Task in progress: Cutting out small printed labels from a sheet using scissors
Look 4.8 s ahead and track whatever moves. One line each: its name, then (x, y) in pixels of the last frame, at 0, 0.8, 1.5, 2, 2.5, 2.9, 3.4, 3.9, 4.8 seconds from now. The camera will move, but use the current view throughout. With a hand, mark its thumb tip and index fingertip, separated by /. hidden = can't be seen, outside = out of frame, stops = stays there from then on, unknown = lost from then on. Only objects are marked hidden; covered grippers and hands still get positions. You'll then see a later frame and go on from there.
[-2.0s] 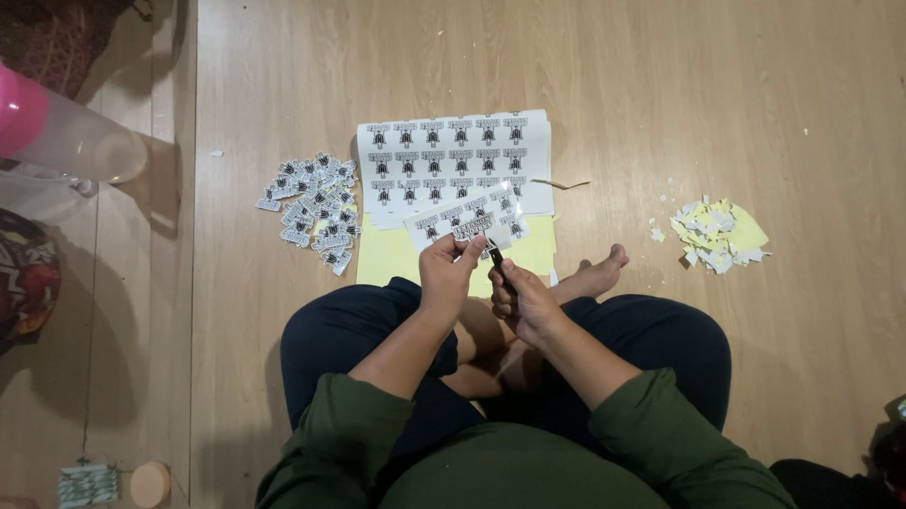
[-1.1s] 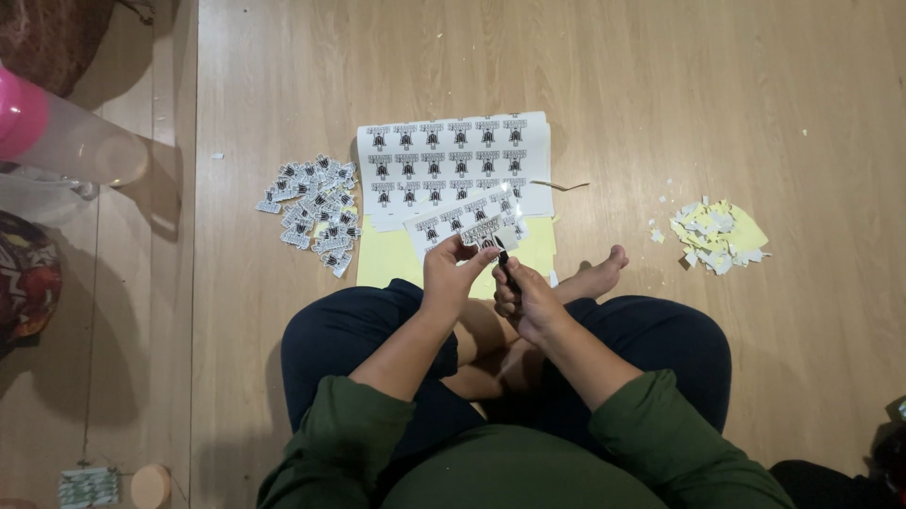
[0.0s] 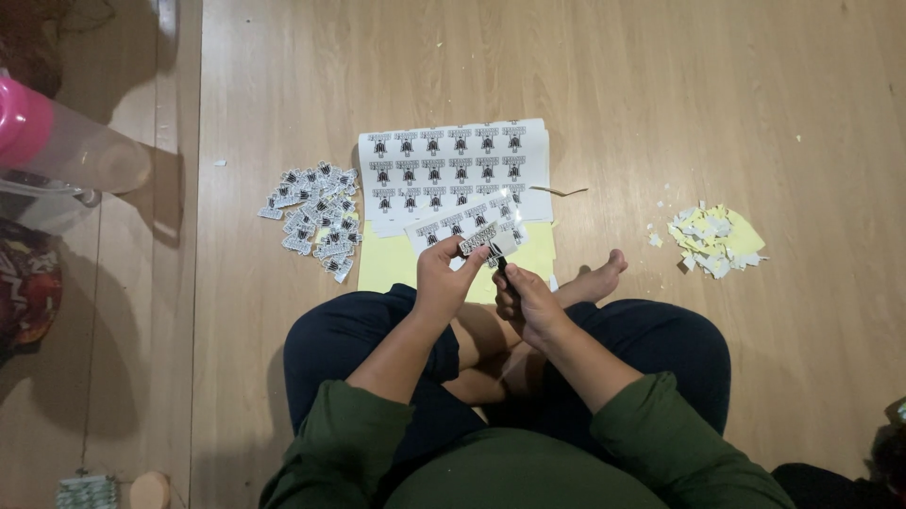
left hand: (492, 250)/(475, 270) (496, 251)/(478, 271) (495, 250)/(477, 274) (501, 250)/(481, 272) (507, 257)/(488, 248) (489, 250)/(473, 260) (479, 247)/(474, 257) (479, 249)/(464, 254) (485, 251)/(468, 267)
right hand: (512, 260)/(506, 286) (515, 260)/(507, 286) (514, 261)/(507, 286) (516, 260)/(508, 286) (513, 257)/(506, 282) (507, 257)/(507, 283) (511, 266)/(496, 254) (516, 263)/(502, 261) (513, 269)/(503, 268)

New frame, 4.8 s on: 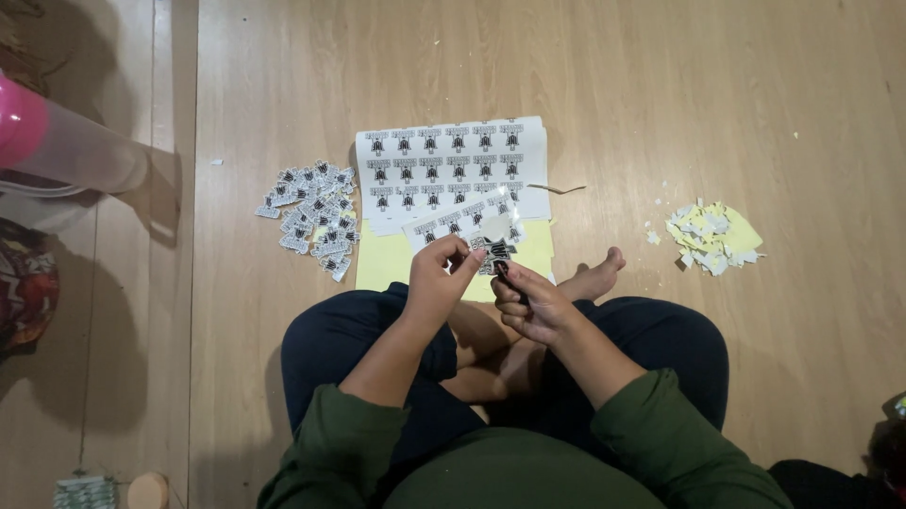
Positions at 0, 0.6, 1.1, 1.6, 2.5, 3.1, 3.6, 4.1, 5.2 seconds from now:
small black scissors: (503, 266) (502, 266) (506, 268) (506, 269) (506, 269) (509, 262) (510, 249) (512, 245) (494, 256)
left hand: (484, 252)/(467, 268) (485, 252)/(470, 272) (490, 252)/(479, 277) (488, 251)/(477, 273) (494, 250)/(481, 272) (496, 254)/(483, 274) (490, 252)/(483, 264) (481, 247)/(477, 243) (472, 242)/(461, 256)
right hand: (512, 269)/(502, 269) (511, 272)/(501, 270) (513, 271)/(502, 268) (516, 272)/(507, 272) (514, 269)/(503, 268) (513, 268)/(515, 272) (521, 257)/(522, 263) (524, 245)/(512, 255) (504, 262)/(492, 276)

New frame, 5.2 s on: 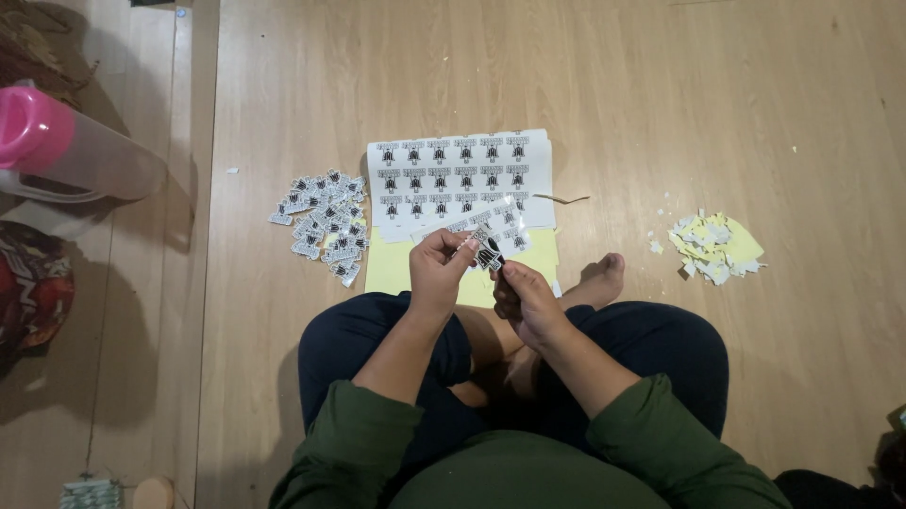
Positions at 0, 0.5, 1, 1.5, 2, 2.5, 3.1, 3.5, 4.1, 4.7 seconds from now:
small black scissors: (498, 257) (498, 260) (499, 263) (499, 263) (504, 267) (512, 270) stops
small printed label: (481, 252) (478, 256) (478, 257) (476, 260) (484, 264) (506, 259) (507, 261) (492, 260) stops
left hand: (476, 243)/(466, 256) (474, 246)/(460, 256) (472, 249)/(460, 258) (471, 248)/(458, 257) (478, 249)/(466, 263) (498, 261)/(488, 276) (504, 263)/(490, 278) (484, 253)/(471, 265) (488, 254)/(475, 268) (489, 255)/(480, 265)
right hand: (507, 263)/(496, 278) (506, 266)/(496, 280) (505, 269)/(496, 283) (506, 270)/(498, 285) (513, 272)/(503, 287) (521, 268)/(511, 280) (523, 269)/(513, 279) (520, 267)/(511, 283) (519, 269)/(511, 284) (521, 267)/(518, 286)

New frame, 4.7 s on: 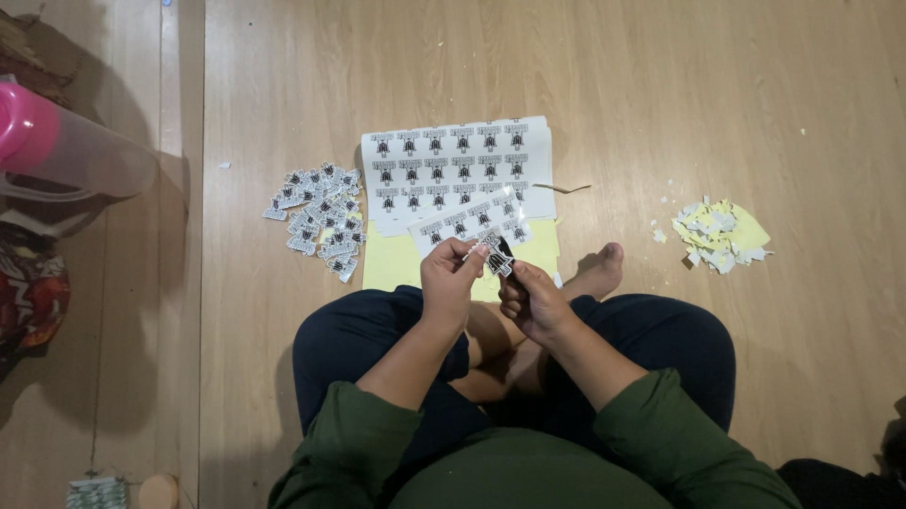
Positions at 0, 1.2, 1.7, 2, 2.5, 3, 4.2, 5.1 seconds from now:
right hand: (517, 260)/(515, 280) (523, 258)/(515, 275) (523, 261)/(512, 278) (521, 261)/(511, 278) (519, 260)/(512, 278) (518, 261)/(508, 278) (522, 264)/(509, 280) (515, 258)/(513, 258)

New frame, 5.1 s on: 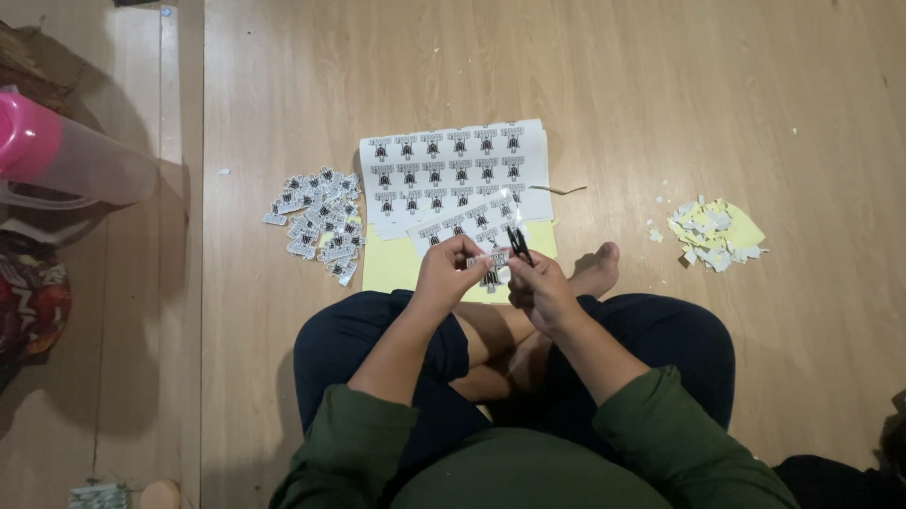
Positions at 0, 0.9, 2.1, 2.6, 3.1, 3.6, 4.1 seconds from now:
small black scissors: (521, 250) (523, 248) (514, 256) (498, 262) stops
small printed label: (491, 269) (487, 255) (466, 248) stops
left hand: (490, 265)/(485, 263) (497, 254)/(492, 265) (475, 245)/(475, 252) stops
right hand: (513, 260)/(511, 260) (508, 259)/(513, 264) (525, 254)/(510, 261) (507, 263)/(499, 281) stops

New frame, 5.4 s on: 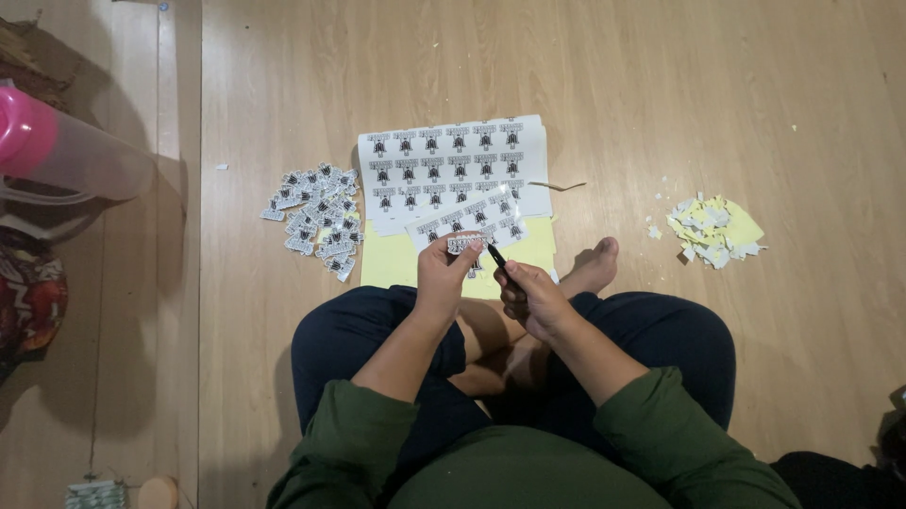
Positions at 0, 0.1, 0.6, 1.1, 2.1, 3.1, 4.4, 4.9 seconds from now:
small printed label: (467, 250) (471, 252) (474, 255) (482, 256) (475, 257) (485, 257) (476, 253) (465, 244)
left hand: (479, 244)/(476, 253) (482, 246)/(484, 249) (489, 246)/(484, 259) (489, 249)/(489, 264) (488, 251)/(484, 264) (494, 252)/(491, 267) (485, 252)/(485, 248) (478, 246)/(467, 260)

